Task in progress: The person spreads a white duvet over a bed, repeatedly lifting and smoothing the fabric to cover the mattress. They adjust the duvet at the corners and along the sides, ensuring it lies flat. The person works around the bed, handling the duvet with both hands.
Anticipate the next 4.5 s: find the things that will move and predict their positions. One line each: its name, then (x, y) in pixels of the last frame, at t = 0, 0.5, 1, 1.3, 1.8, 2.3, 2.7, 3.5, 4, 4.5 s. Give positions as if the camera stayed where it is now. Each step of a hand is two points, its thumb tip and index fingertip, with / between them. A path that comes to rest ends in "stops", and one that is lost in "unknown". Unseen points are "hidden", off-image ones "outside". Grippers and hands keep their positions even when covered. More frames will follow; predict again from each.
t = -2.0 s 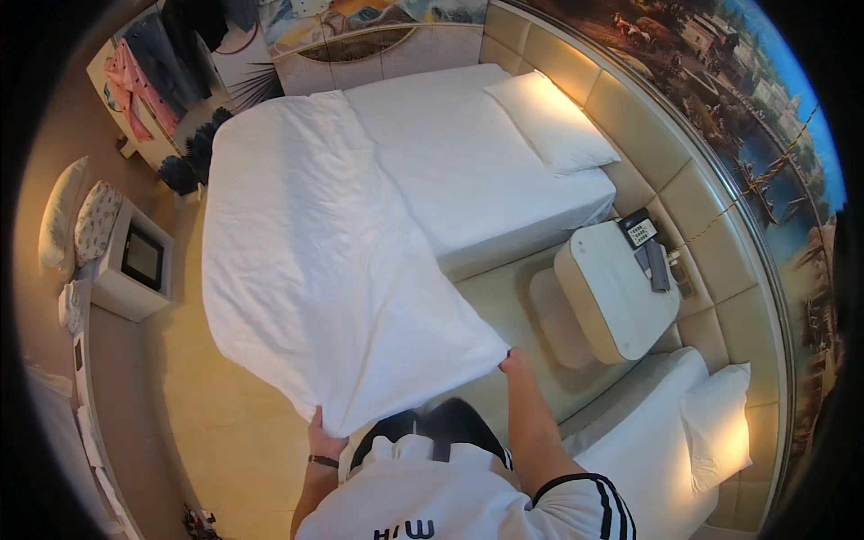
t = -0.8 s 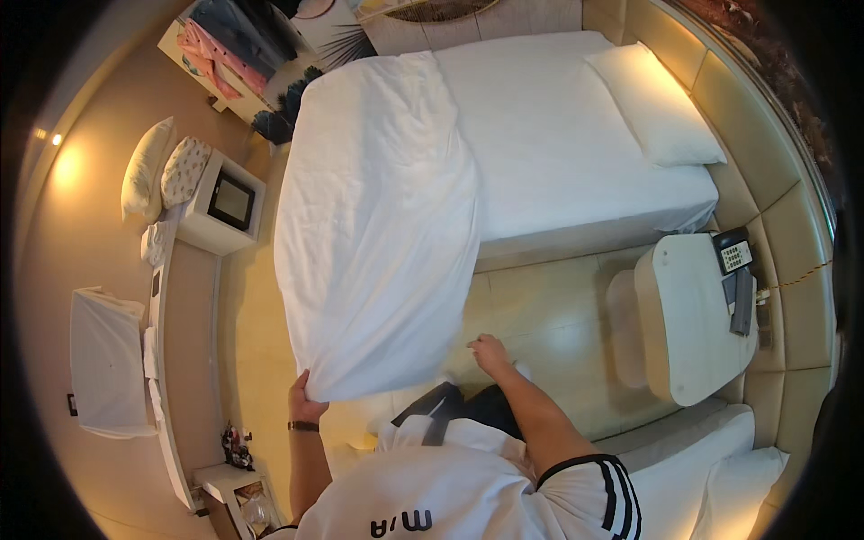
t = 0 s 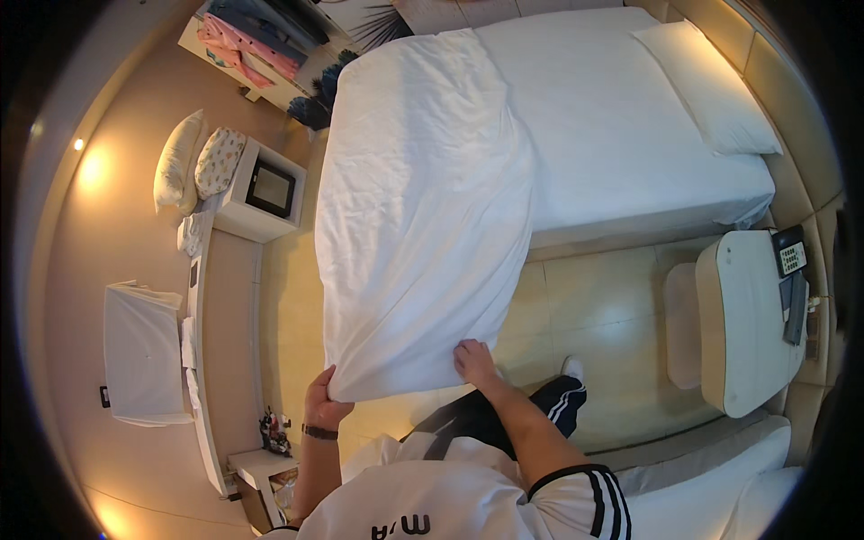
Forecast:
white duvet: (421, 213) (417, 196) (414, 199) (410, 196) (409, 219) (427, 214) (410, 226) (429, 235) (462, 230) (450, 222)
left hand: (332, 367)/(346, 362) (325, 366)/(339, 361) (327, 363)/(341, 357) (328, 361)/(341, 355) (340, 369)/(353, 363) (394, 373)/(409, 366) (387, 372)/(399, 365) (402, 370)/(414, 362) (392, 376)/(403, 365) (376, 385)/(387, 379)
right hand: (457, 359)/(457, 353) (415, 349)/(417, 345) (399, 347)/(400, 338) (385, 342)/(383, 323) (497, 401)/(503, 394) (565, 394)/(561, 388) (579, 311)/(576, 303) (652, 342)/(657, 342) (672, 346)/(677, 347) (651, 309)/(653, 286)

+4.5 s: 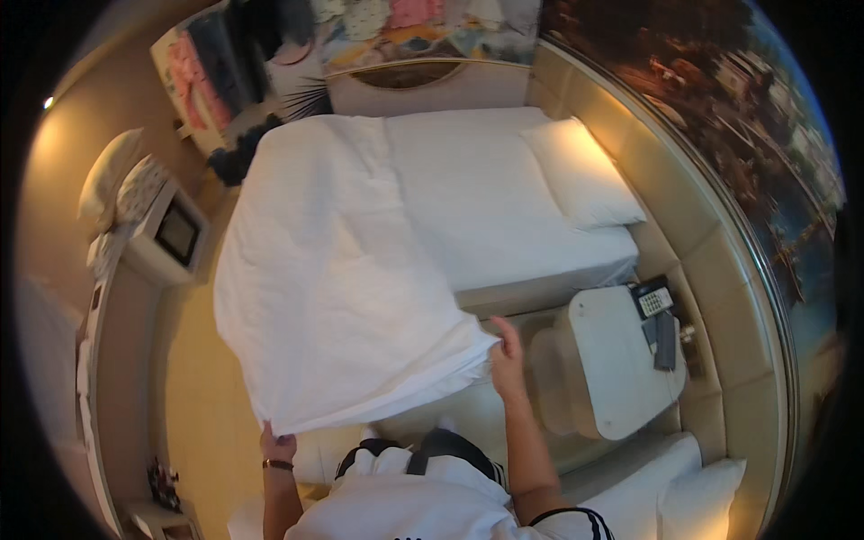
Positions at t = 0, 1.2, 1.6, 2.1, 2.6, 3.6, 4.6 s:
white duvet: (331, 277) (325, 274) (332, 268) (297, 297) (276, 300) (299, 359) (263, 241)
left hand: (263, 419)/(272, 415) (294, 434)/(298, 428) (261, 413)/(268, 402) (246, 406)/(255, 393) (227, 403)/(237, 392) (221, 483)/(223, 470) (165, 328)/(166, 327)
right hand: (490, 343)/(489, 325) (496, 409)/(495, 405) (473, 397)/(473, 398) (482, 388)/(473, 378) (470, 379)/(471, 368) (535, 430)/(526, 425) (486, 234)/(477, 243)

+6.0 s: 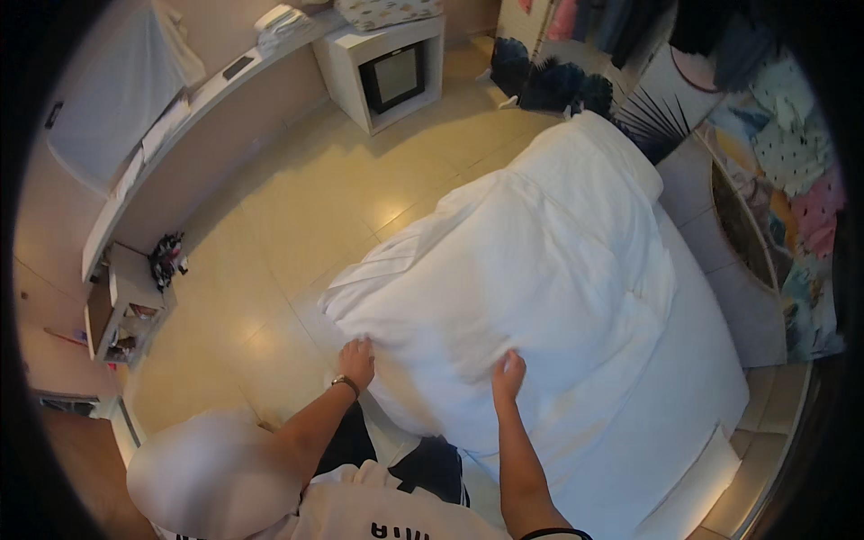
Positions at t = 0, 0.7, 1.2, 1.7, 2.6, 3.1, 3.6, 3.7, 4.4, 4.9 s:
white duvet: (506, 290) (432, 299) (468, 291) (496, 289) (559, 232) (572, 237) (557, 254) (559, 256) (568, 221) (566, 201)
left hand: (371, 361)/(369, 341) (336, 291)/(340, 292) (321, 302)/(322, 300) (397, 216)/(401, 214) (473, 195)/(476, 190) (473, 169)/(487, 176) (475, 162)/(474, 168) (479, 165)/(476, 170) (512, 159)/(504, 163) (503, 153)/(496, 163)
right hand: (500, 360)/(506, 351) (397, 305)/(406, 302) (418, 260)/(437, 261) (404, 265)/(409, 266) (503, 206)/(497, 218) (521, 175)/(517, 173) (465, 165)/(457, 165) (465, 168)/(460, 170) (464, 158)/(472, 166) (467, 144)/(481, 153)

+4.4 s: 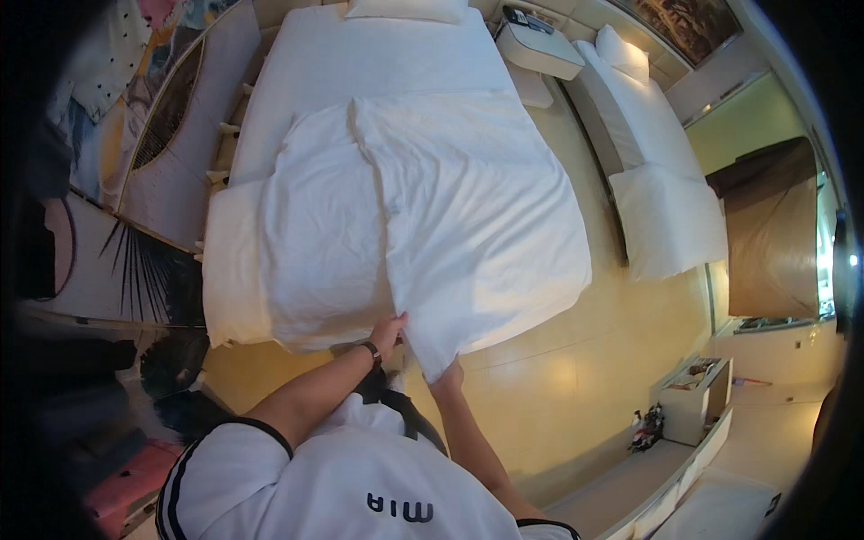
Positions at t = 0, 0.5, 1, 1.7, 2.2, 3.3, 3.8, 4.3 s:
white duvet: (412, 216) (416, 224) (398, 222) (364, 222) (361, 217) (356, 233) (361, 230) (363, 227)
left hand: (411, 315)/(416, 320) (425, 322)/(431, 320) (427, 298)/(433, 298) (288, 331)/(290, 326) (319, 353)/(310, 340) (292, 363)/(295, 353) (283, 349)/(293, 347) (303, 368)/(303, 356)
right hand: (456, 346)/(442, 340) (457, 352)/(440, 340) (454, 339)/(447, 331) (318, 377)/(332, 370) (333, 372)/(330, 377) (306, 374)/(317, 370) (311, 374)/(306, 371) (319, 386)/(320, 390)

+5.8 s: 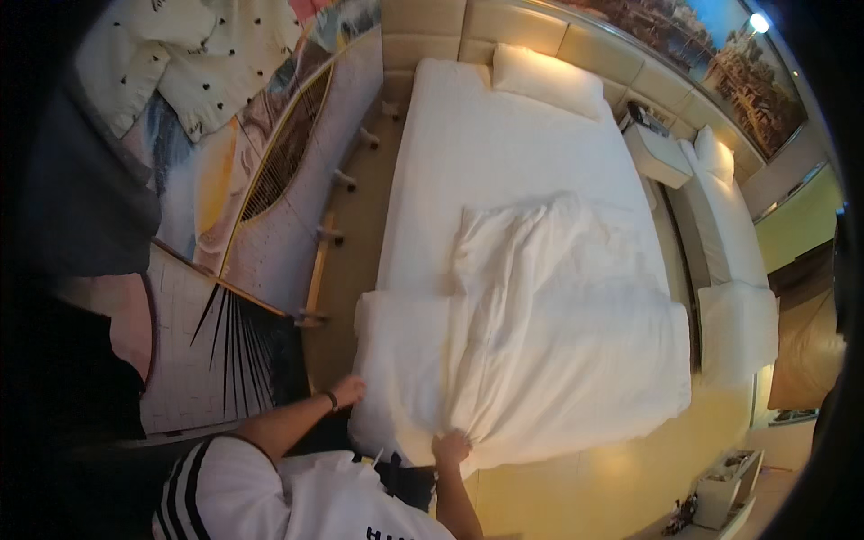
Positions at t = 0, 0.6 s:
left hand: (366, 389)/(368, 387) (386, 290)/(385, 289)

